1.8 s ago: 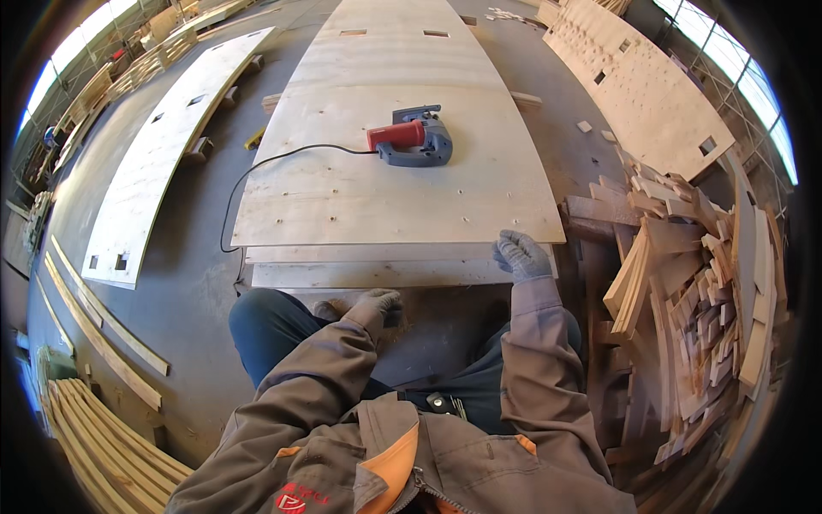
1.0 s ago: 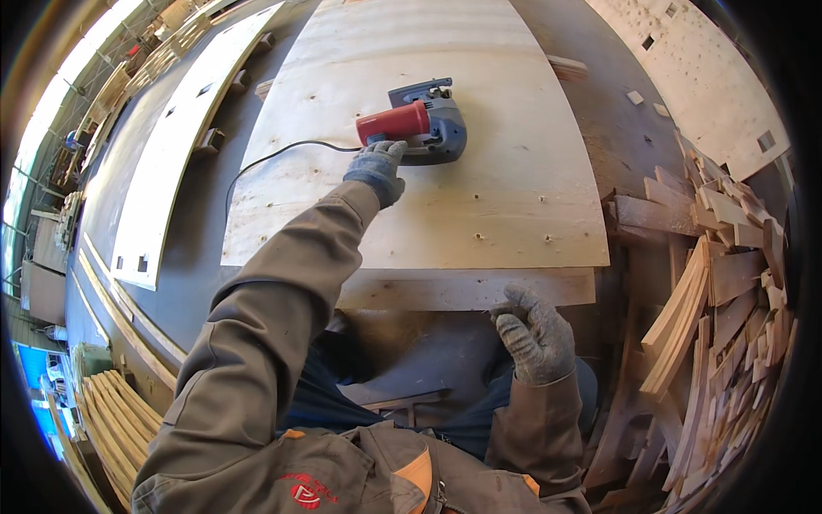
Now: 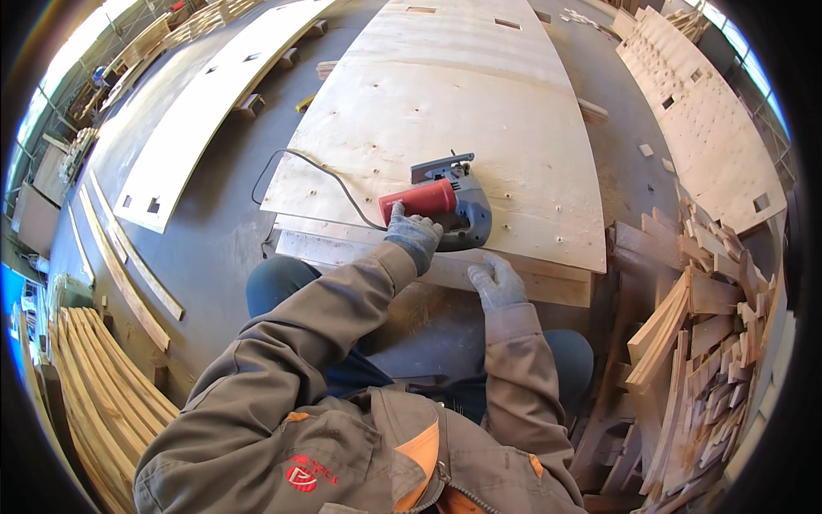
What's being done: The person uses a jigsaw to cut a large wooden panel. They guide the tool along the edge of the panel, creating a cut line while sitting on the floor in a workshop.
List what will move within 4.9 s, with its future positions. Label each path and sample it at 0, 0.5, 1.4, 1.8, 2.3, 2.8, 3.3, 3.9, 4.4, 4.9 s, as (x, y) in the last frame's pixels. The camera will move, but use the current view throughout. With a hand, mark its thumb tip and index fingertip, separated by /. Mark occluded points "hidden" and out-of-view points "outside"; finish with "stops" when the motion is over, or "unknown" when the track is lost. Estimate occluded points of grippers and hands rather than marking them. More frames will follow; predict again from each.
red and grey corded jigsaw: (443, 202) (432, 223) (427, 220) (425, 218) (345, 194) (181, 222) (216, 222) (271, 200) (271, 199) (288, 197)
left hand: (426, 244)/(430, 237) (429, 273)/(437, 254) (417, 267)/(422, 263) (409, 265)/(412, 258) (328, 222)/(324, 198) (168, 261)/(159, 247) (199, 252)/(192, 239) (242, 219)/(237, 209) (240, 219)/(235, 208) (263, 215)/(259, 206)
right hand: (475, 268)/(489, 255) (468, 251)/(456, 250) (450, 255)/(438, 253) (447, 253)/(433, 252) (434, 254)/(426, 252) (420, 259)/(421, 261) (433, 266)/(433, 267) (422, 264)/(426, 263) stops

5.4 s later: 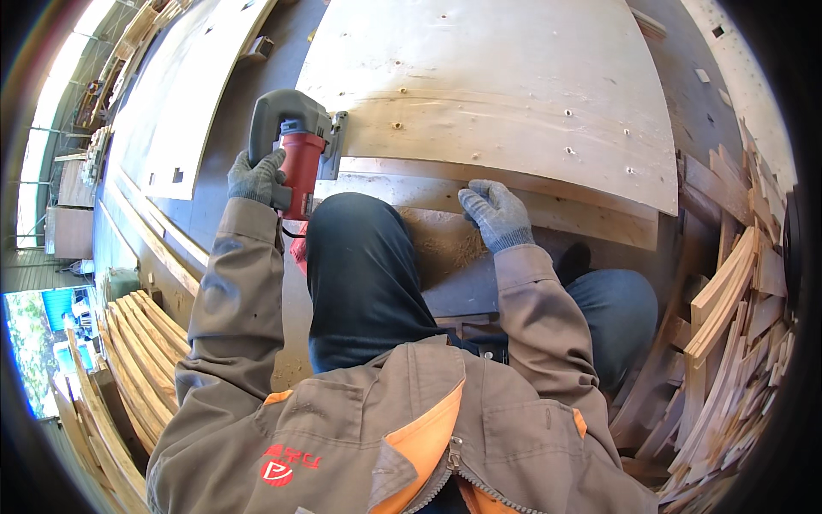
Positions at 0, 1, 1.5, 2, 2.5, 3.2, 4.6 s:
left hand: (281, 151)/(273, 152) (275, 140)/(274, 136) (276, 134)/(276, 139) (279, 142)/(276, 140) (278, 144)/(275, 142) (280, 142)/(276, 139) (284, 140)/(279, 140)
right hand: (462, 195)/(473, 188) (569, 208)/(582, 177) (562, 203)/(568, 169) (552, 195)/(560, 168) (548, 185)/(556, 161) (552, 188)/(561, 163) (537, 191)/(551, 166)

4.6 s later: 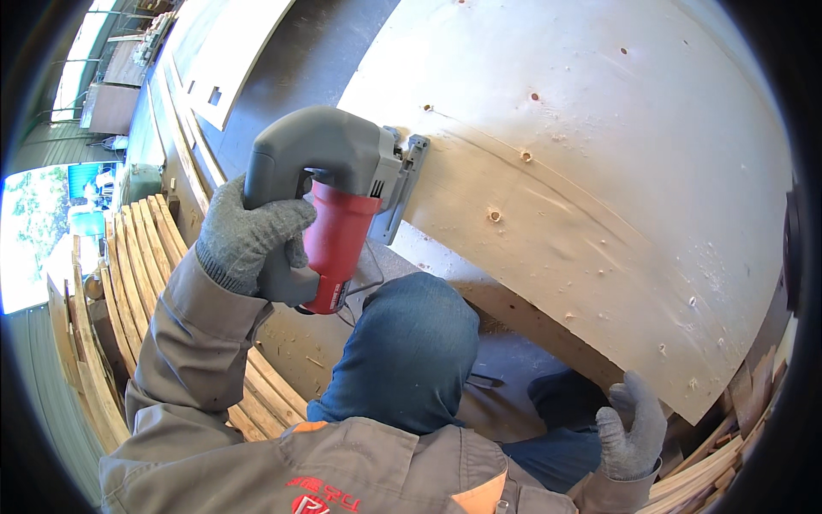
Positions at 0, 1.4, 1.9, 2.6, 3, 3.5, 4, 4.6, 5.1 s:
red and grey corded jigsaw: (333, 197) (337, 194) (337, 191) (340, 185) (341, 182) (344, 178) (344, 173) (347, 167) (349, 163)
left hand: (302, 211)/(300, 188) (301, 202)/(300, 175) (300, 198)/(300, 172) (305, 193)/(302, 168) (306, 187)/(304, 164) (309, 182)/(306, 160) (309, 176)/(305, 154) (314, 169)/(310, 145) (315, 163)/(312, 141)
right hand: (598, 415)/(634, 374) (597, 436)/(635, 395) (599, 434)/(635, 390) (600, 433)/(636, 388) stops

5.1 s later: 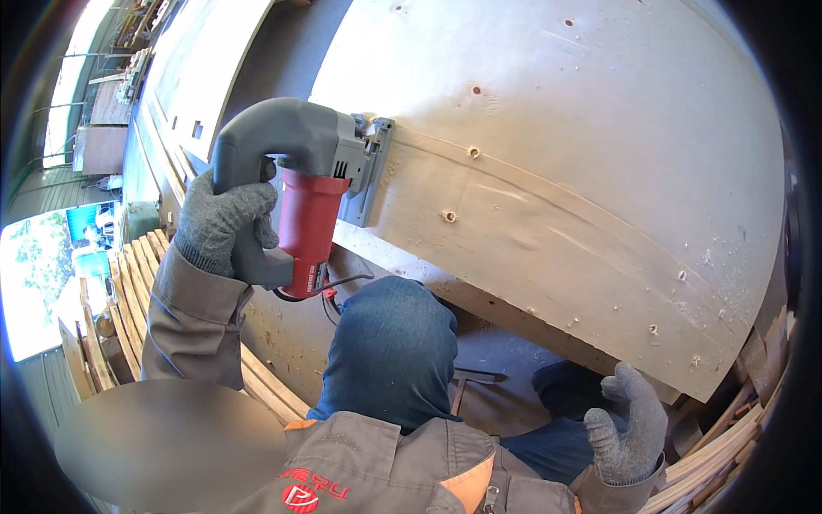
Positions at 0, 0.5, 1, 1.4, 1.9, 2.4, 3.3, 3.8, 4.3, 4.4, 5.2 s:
red and grey corded jigsaw: (302, 185) (302, 182) (303, 181) (303, 180) (304, 175) (307, 176) (315, 158) (312, 158) (313, 155) (314, 154) (305, 164)
left hand: (269, 191)/(268, 170) (268, 188)/(270, 166) (267, 187)/(270, 166) (267, 186)/(269, 164) (272, 175)/(274, 160) (273, 157)/(274, 155) (293, 121)/(283, 137) (295, 119)/(283, 136) (294, 118)/(284, 132) (295, 119)/(284, 133) (282, 143)/(274, 146)
right hand: (587, 418)/(626, 368) (587, 419)/(626, 370) (585, 419)/(623, 369) (583, 421)/(622, 371) (582, 424)/(622, 374) (577, 447)/(621, 396) (579, 435)/(616, 399) (575, 428)/(611, 393) (574, 428)/(612, 394) (574, 429)/(610, 396) (572, 420)/(605, 385)

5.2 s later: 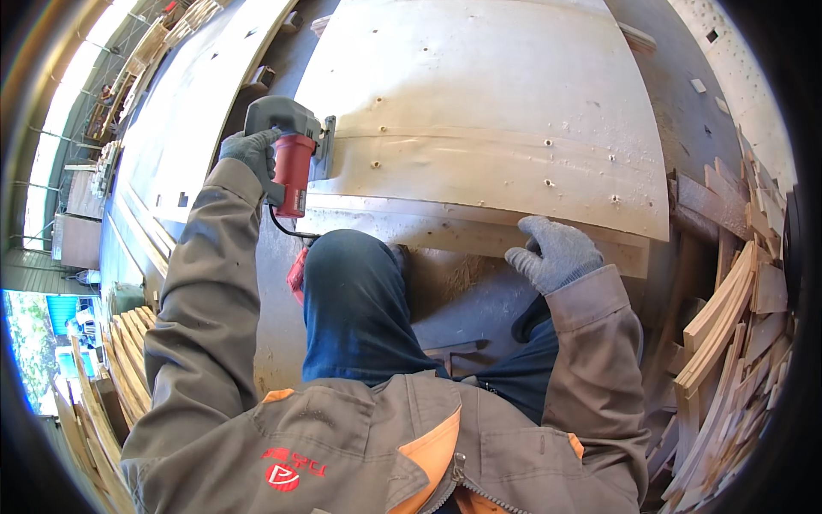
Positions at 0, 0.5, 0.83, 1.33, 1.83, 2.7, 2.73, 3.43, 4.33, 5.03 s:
red and grey corded jigsaw: (289, 146) (272, 151) (298, 169) (311, 192) (294, 193) (307, 178) (307, 176) (296, 177) (300, 163) (297, 168)
left hand: (277, 132)/(271, 137) (254, 137)/(251, 135) (278, 156)/(273, 158) (294, 183)/(288, 179) (264, 180)/(265, 184) (293, 161)/(288, 163) (293, 161)/(287, 163) (273, 168)/(276, 166) (279, 174)/(283, 162) (273, 180)/(277, 172)
right hand: (513, 255)/(529, 226) (510, 252)/(525, 221) (514, 250)/(530, 220) (507, 247)/(525, 215) (497, 248)/(517, 214) (482, 249)/(507, 212) (481, 250)/(505, 213) (468, 291)/(490, 227) (471, 251)/(490, 195) (465, 251)/(484, 195)

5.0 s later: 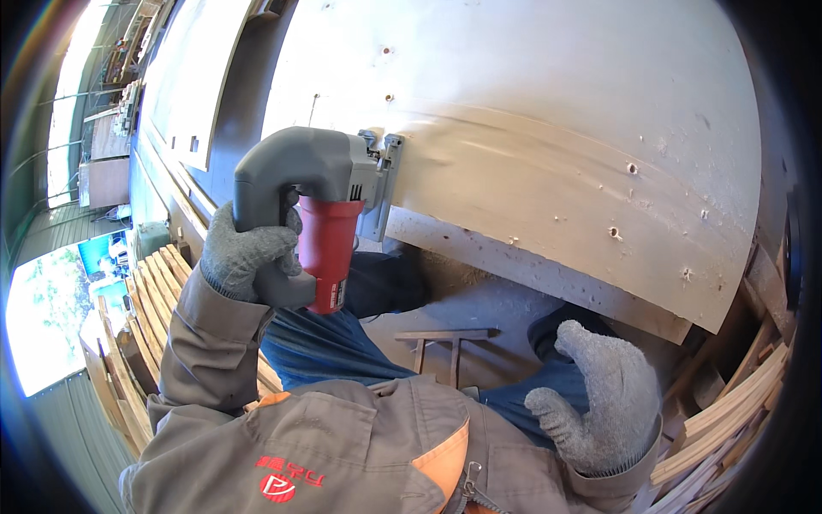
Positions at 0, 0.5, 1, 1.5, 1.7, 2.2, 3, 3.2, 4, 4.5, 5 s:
red and grey corded jigsaw: (320, 209) (318, 207) (317, 204) (317, 200) (316, 199) (316, 194) (316, 195) (317, 192) (318, 185) (320, 181) (322, 178)
left hand: (287, 240)/(292, 213) (287, 239)/(290, 210) (285, 233)/(289, 204) (282, 227)/(282, 192) (283, 226)/(284, 191) (282, 224)/(284, 187) (284, 219)/(284, 185) (284, 217)/(284, 183) (283, 207)/(284, 177) (288, 194)/(285, 172) (287, 190)/(287, 167)

